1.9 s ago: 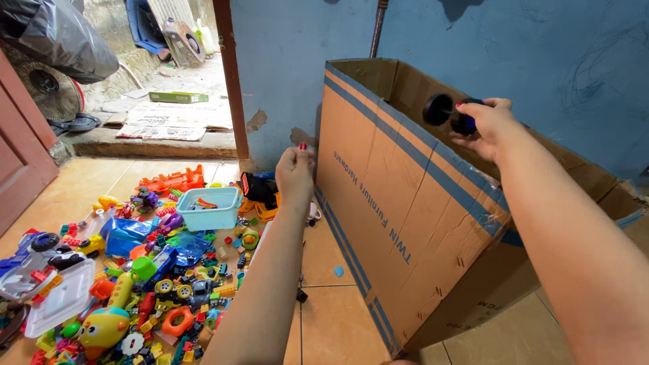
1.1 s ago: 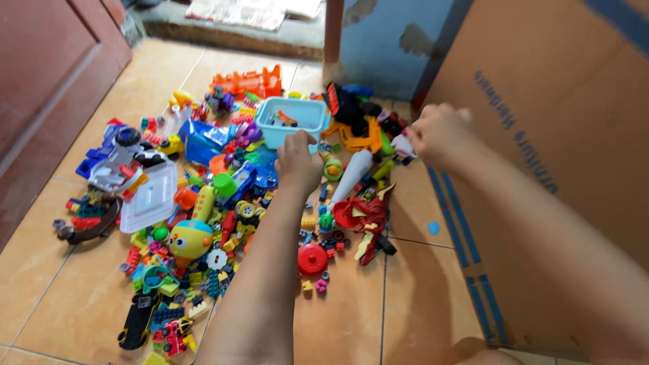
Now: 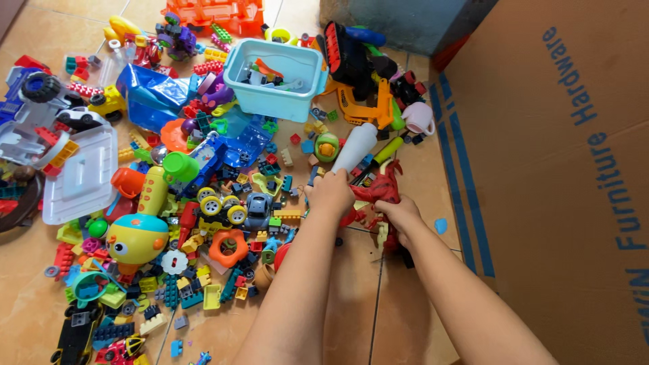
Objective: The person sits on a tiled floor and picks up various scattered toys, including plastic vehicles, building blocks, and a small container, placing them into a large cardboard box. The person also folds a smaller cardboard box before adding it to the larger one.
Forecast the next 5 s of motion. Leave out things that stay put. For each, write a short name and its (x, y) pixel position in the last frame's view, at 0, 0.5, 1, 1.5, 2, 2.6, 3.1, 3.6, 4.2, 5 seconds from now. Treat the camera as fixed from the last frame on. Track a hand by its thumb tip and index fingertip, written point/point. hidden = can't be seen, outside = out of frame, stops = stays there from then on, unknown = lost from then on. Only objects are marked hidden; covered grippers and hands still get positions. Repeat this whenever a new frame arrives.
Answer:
red toy dinosaur: (379, 198) (448, 147) hidden hidden hidden hidden hidden hidden hidden hidden
white plastic cone: (355, 148) (355, 148) (355, 148) (355, 148) (355, 148) (355, 148) (355, 148) (355, 151) (369, 135) hidden
left hand: (343, 186)/(342, 179) (385, 145)/(370, 134) outside unknown
right hand: (375, 206)/(379, 200) (429, 161)/(432, 149) outside unknown

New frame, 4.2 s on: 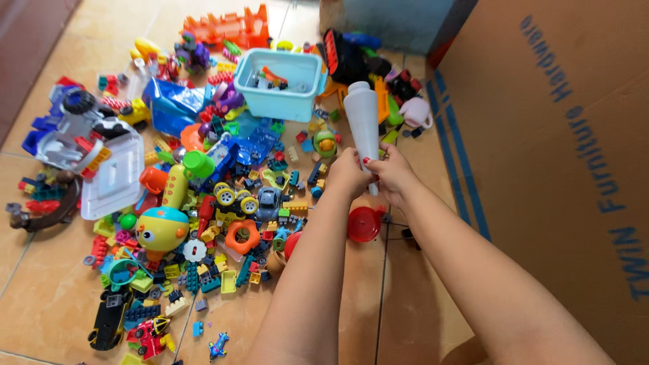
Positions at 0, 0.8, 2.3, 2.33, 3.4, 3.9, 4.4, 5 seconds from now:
light blue plastic tub: (280, 84) (280, 84) (280, 84) (280, 84) (291, 110) (304, 193) (314, 174) (114, 256)
left hand: (377, 177)/(357, 154) outside (321, 160)/(301, 132) (312, 162)/(293, 135) (260, 173)/(246, 154) (254, 171)/(230, 161) (228, 199)/(203, 189) outside

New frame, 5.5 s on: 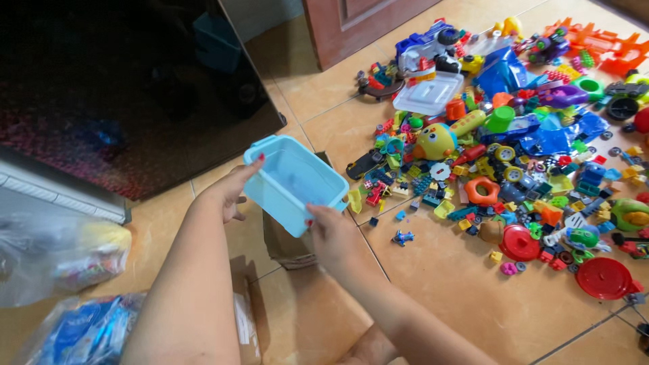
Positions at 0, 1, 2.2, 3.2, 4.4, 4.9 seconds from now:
light blue plastic tub: (295, 184) (310, 201) (310, 201) (310, 201) hidden hidden
yellow toy car with black underside: (365, 164) (365, 164) hidden (512, 135) hidden hidden
small red and yellow toy vehicle: (377, 193) hidden (410, 173) (585, 157) hidden hidden
left hand: (263, 160)/(255, 167) (331, 157)/(330, 150) (380, 183)/(368, 149) (517, 139)/(497, 141) unknown
right hand: (315, 223)/(307, 206) (372, 206)/(370, 193) (411, 178)/(419, 169) (602, 161)/(604, 166) unknown

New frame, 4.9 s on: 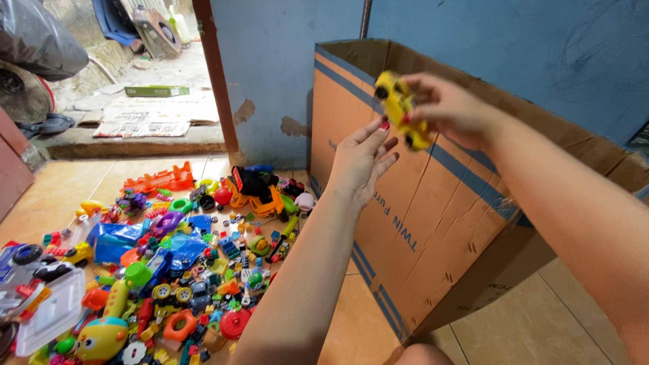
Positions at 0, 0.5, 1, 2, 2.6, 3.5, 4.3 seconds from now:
orange and black toy excavator: (256, 193) (256, 193) (256, 193) (253, 199) (248, 208) (251, 110) (441, 98)
left hand: (382, 131)/(385, 120) (256, 177)/(260, 190) (226, 220)/(230, 223) (239, 278)/(232, 274) (239, 268)/(232, 263) (258, 166)/(234, 148) (348, 158)/(319, 128)
right hand: (412, 118)/(397, 87) (445, 88)/(451, 70) (318, 156)/(320, 146) (275, 213)/(287, 197) (272, 226)/(270, 224) (310, 123)/(301, 122) (482, 91)/(478, 93)

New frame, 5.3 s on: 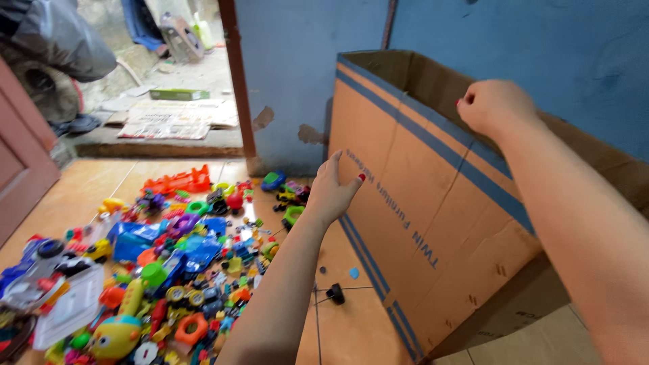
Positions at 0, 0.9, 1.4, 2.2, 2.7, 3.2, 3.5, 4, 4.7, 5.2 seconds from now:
green toy cup: (153, 275) (153, 275) (147, 285) (171, 266) (229, 179) (371, 141) (411, 137) (422, 138) hidden hidden
dark blue toy vehicle: (172, 270) (166, 272) (162, 274) (191, 270) (279, 156) (504, 122) hidden hidden hidden hidden
left hand: (361, 178)/(336, 150) (199, 263)/(181, 252) (161, 299)/(139, 274) (179, 269)/(153, 264) (235, 181)/(215, 183) (374, 146)/(359, 144) (413, 141)/(396, 137) (418, 141)/(407, 140) (300, 177)/(299, 179) (255, 243)/(243, 238)
right hand: (462, 105)/(470, 105) (231, 252)/(233, 242) (188, 282)/(168, 263) (204, 281)/(202, 261) (294, 171)/(300, 151) (504, 120)/(522, 100) (487, 139)/(493, 135) (436, 153)/(419, 119) (466, 97)/(481, 81) (325, 210)/(324, 190)

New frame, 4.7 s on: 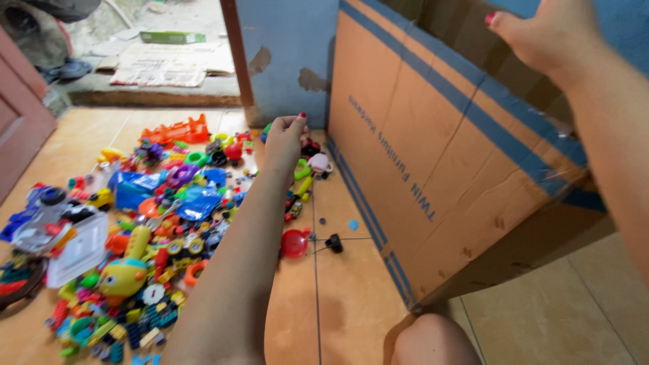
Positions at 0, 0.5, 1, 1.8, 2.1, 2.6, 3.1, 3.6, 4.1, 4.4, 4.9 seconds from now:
black toy wheel on metal axle: (334, 243) (334, 243) (333, 243) (333, 231) (333, 205) (423, 37) (499, 45) hidden hidden hidden hidden
red toy plate: (294, 243) (294, 243) (294, 243) (291, 242) (292, 210) (315, 107) (374, 77) (393, 65) outside (498, 57) hidden
left hand: (302, 120)/(301, 122) (257, 188)/(246, 183) (274, 228)/(278, 221) (280, 227)/(281, 227) (278, 204)/(275, 205) (309, 121)/(309, 118) (365, 94)/(370, 92) (376, 85)/(384, 84) (353, 86)/(331, 78) (331, 97)/(305, 90) (278, 141)/(252, 121)
right hand: (494, 23)/(515, 2) (327, 155)/(327, 134) (336, 252)/(330, 224) (327, 239)/(332, 221) (324, 211)/(334, 191) (412, 52)/(427, 24) (503, 29)/outside (414, 58)/(412, 44) (500, 16)/outside (518, 18)/(537, 2) (369, 82)/(375, 48)

